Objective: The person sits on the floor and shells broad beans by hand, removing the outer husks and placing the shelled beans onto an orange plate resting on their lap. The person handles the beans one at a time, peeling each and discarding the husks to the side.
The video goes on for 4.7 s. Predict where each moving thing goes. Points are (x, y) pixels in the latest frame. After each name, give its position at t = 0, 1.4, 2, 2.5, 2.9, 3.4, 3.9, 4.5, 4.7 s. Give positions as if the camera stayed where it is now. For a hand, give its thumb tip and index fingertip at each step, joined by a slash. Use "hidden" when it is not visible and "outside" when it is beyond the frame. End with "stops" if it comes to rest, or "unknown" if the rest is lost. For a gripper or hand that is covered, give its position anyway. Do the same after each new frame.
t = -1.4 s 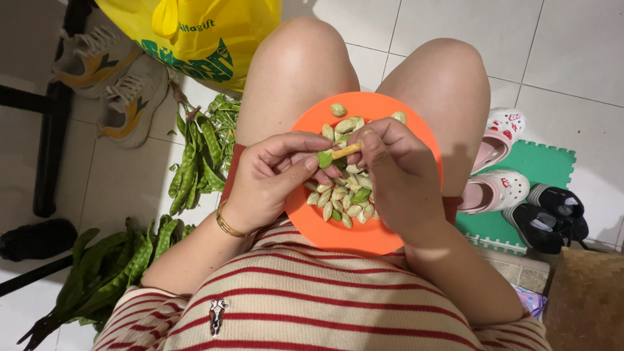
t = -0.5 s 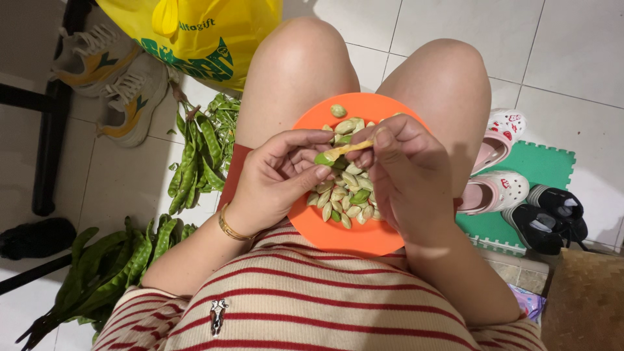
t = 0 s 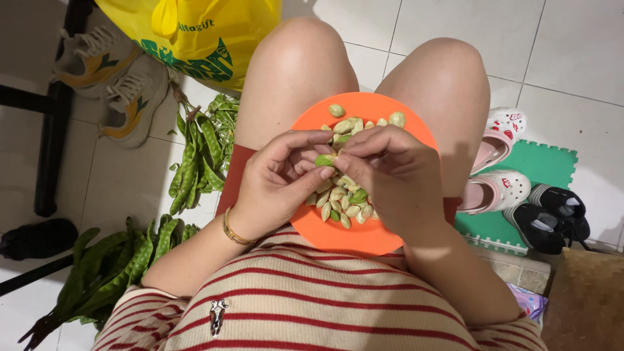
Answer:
green peeled bean: (325, 160) hidden (327, 170) (324, 171) (380, 139) (361, 159) (379, 176) (400, 194) (400, 194)
yellowish bean husk: (334, 159) hidden hidden (314, 158) hidden hidden hidden hidden hidden
pale bean in its skin: hidden hidden hidden hidden hidden hidden (350, 154) (391, 146) (392, 146)
left hand: (325, 174)/(326, 135) (322, 172)/(330, 172) (312, 165)/(319, 169) (303, 159)/(311, 157) (216, 119)/(230, 146) (168, 118)/(164, 103) (268, 138)/(275, 131) (314, 160)/(323, 147) (315, 157)/(324, 144)
right hand: (344, 164)/(354, 157) (331, 183)/(332, 165) (337, 184)/(340, 153) (329, 178)/(334, 159) (377, 143)/(373, 132) (358, 167)/(354, 147) (354, 154)/(350, 146) (400, 150)/(402, 134) (395, 151)/(405, 138)

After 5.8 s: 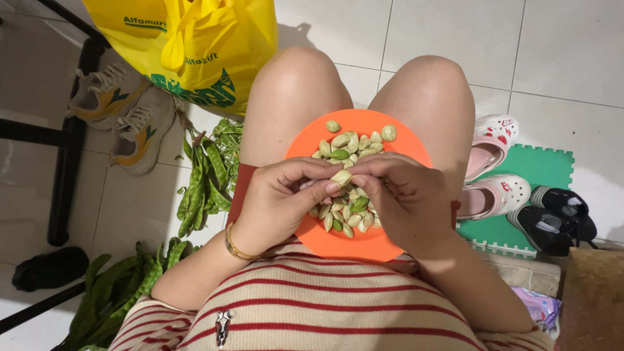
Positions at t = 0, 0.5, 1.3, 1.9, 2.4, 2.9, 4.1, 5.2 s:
pale bean in its skin: (341, 178) (340, 180) (337, 180) (334, 179) (332, 174) (327, 166) (332, 181) (332, 177)
left hand: (331, 187)/(338, 175) (329, 188)/(337, 179) (326, 185)/(338, 169) (329, 183)/(344, 165) (322, 177)/(336, 159) (314, 163)/(332, 158) (322, 178)/(336, 167) (319, 179)/(332, 166)
right hand: (363, 177)/(353, 174) (362, 178)/(352, 177) (357, 178)/(354, 172) (350, 181)/(351, 176) (364, 175)/(361, 176) (336, 186)/(333, 176) (345, 187)/(347, 187) (333, 192)/(349, 171)

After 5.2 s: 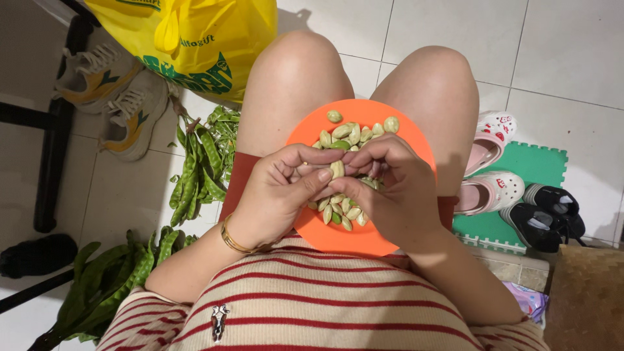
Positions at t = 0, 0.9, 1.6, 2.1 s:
right hand: (337, 186)/(355, 165) (353, 160)/(353, 160) stops

